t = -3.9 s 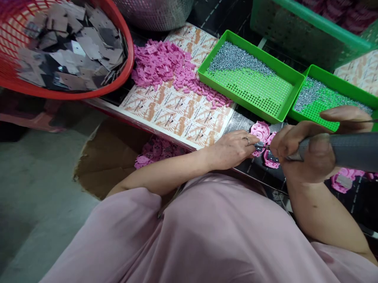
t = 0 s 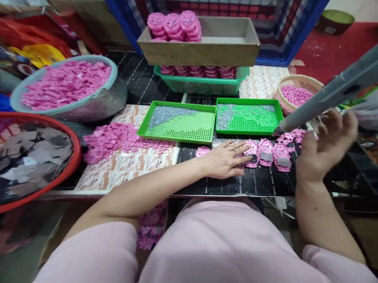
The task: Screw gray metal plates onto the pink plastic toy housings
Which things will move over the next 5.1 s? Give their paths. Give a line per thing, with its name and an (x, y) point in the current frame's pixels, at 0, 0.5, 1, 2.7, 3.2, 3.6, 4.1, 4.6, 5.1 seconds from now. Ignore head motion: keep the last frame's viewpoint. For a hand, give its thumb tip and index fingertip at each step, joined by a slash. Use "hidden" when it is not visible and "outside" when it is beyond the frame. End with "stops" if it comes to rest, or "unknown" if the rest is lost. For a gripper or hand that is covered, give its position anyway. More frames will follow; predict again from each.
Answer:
pink toy housing with dark plate: (203, 153) (197, 163) (153, 176) (151, 185) (151, 185) (151, 185) (151, 185) (151, 186) (148, 186)
pink toy housing with dark plate: (216, 164) (212, 161) (169, 173) (167, 188) stops
pink toy housing with gray plate: (236, 149) (229, 166) (187, 176) (186, 182) stops
pink toy housing with dark plate: (251, 153) (246, 163) (206, 174) (204, 178) stops
pink toy housing with gray plate: (266, 153) (261, 162) (220, 171) (221, 177) stops
pink toy housing with gray plate: (282, 157) (278, 160) (236, 167) (235, 180) stops
left hand: (244, 173)/(251, 157) (237, 190)/(246, 167) (193, 197)/(206, 180) (141, 143)/(150, 139) (134, 160)/(132, 151) (149, 148)/(148, 143) (156, 154)/(154, 152) (157, 194)/(154, 176) (155, 204)/(156, 186)
right hand: (298, 135)/(335, 115) (258, 179)/(256, 163) (228, 186)/(223, 174) (225, 142)/(229, 139) (196, 147)/(199, 142) (165, 157)/(167, 154) (165, 147)/(167, 144) (141, 167)/(154, 163) (144, 171)/(153, 169)

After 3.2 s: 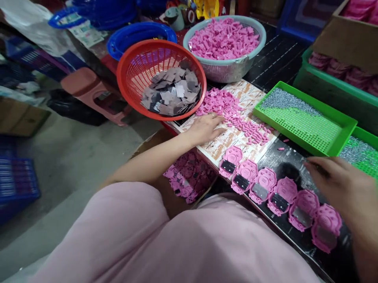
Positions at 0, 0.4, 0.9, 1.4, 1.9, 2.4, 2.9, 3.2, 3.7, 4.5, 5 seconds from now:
pink toy housing with dark plate: (244, 177) (244, 177) (244, 177) (244, 177) (244, 177) (244, 177) (247, 175) (247, 173) (246, 173) (244, 169) (244, 169)
small pink plastic pin: hidden hidden hidden (240, 145) (230, 146) hidden hidden hidden hidden hidden hidden
small pink plastic pin: hidden hidden hidden hidden hidden hidden (241, 132) (249, 156) (245, 157) hidden hidden
small pink plastic pin: hidden hidden hidden hidden hidden hidden hidden hidden hidden (273, 166) (263, 166)
left hand: (225, 129)/(224, 120) (240, 127)/(240, 121) (244, 137)/(241, 133) (237, 176)/(239, 158) (227, 181)/(233, 166) (228, 180)/(233, 165) (241, 202)/(251, 181) (242, 194)/(251, 180) (242, 193)/(251, 180) (258, 198)/(269, 192) (258, 200)/(269, 192)
right hand: (295, 162)/(298, 158) (251, 145)/(249, 142) (260, 138)/(260, 136) (237, 144)/(241, 145) (230, 146)/(234, 147) (231, 126)/(233, 125) (241, 135)/(240, 128) (247, 155)/(253, 156) (246, 152)/(253, 149) (272, 164)/(272, 162) (261, 165)/(268, 160)

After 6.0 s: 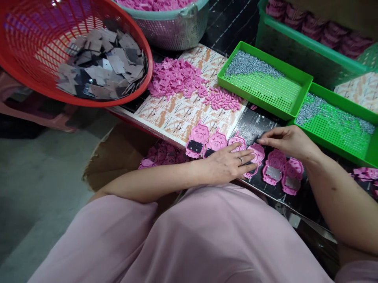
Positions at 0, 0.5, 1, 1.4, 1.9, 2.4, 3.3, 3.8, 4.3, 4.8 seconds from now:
small pink plastic pin: hidden hidden hidden (261, 115) (276, 127) (295, 141) (270, 149) (285, 151) (302, 154) (270, 148)
left hand: (246, 175)/(256, 166) (246, 175)/(257, 166) (247, 173)/(257, 166) (246, 175)/(257, 166) (244, 174)/(256, 165) (273, 185)/(284, 174) (269, 183)/(276, 176) (268, 185)/(278, 176) (271, 188)/(285, 177) (267, 182)/(275, 173)
right hand: (258, 141)/(259, 141) (250, 140)/(258, 135) (258, 110)/(256, 119) (267, 114)/(265, 113) (266, 116)/(261, 121) (289, 143)/(292, 140) (268, 149)/(269, 149) (307, 141)/(299, 139) (305, 149)/(299, 146) (269, 147)/(268, 148)

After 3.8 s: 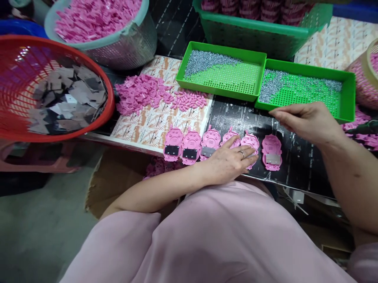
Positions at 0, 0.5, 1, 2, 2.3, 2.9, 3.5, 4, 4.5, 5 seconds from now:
small pink plastic pin: (258, 132) (273, 129) (245, 133) (248, 129) (249, 128) (244, 135) (246, 129) stops
small pink plastic pin: hidden hidden hidden hidden hidden hidden (282, 129) (279, 132) (263, 134) (259, 134)
left hand: (251, 168)/(258, 158) (254, 171)/(264, 156) (249, 166)/(255, 156) (250, 166)/(256, 158) (250, 164)/(256, 157) (250, 165)/(256, 156) (256, 168)/(264, 153) (266, 167)/(275, 159) (263, 168)/(274, 161) (260, 166)/(273, 161)
right hand: (271, 115)/(267, 115) (273, 124)/(270, 122) (244, 132)/(245, 133) (249, 120)/(247, 118) (245, 128)/(249, 129) (243, 135)/(248, 129) (283, 126)/(281, 121) (279, 132)/(276, 133) (260, 133)/(262, 135) (257, 134)/(266, 129)

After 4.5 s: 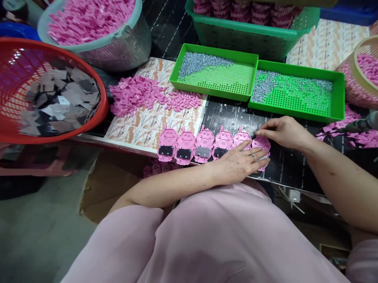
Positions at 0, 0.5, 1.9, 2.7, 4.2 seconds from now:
right hand: (254, 133)/(256, 135) (251, 134)/(260, 129) (266, 141)/(261, 140) (260, 145)/(259, 139) (343, 154)/(339, 145)

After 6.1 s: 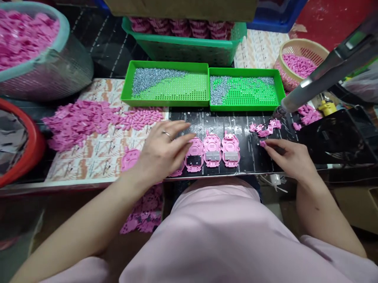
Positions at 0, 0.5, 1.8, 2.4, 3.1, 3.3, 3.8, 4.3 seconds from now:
small pink plastic clip: (263, 144) (259, 149) (247, 147) (233, 139) (209, 138) stops
small pink plastic clip: hidden hidden hidden hidden hidden hidden (263, 126) (260, 144)
left hand: (190, 143)/(195, 136) (220, 163)/(226, 157) (209, 167)/(218, 157) (210, 167)/(219, 157) (210, 166)/(218, 158) (208, 164)/(218, 156) (212, 169)/(219, 158) (201, 167)/(209, 158)
right hand: (266, 146)/(264, 141) (267, 153)/(259, 146) (251, 151)/(250, 147) (240, 145)/(234, 138) (212, 143)/(212, 141) (217, 140)/(214, 136) (262, 131)/(261, 126) (260, 146)/(259, 141)

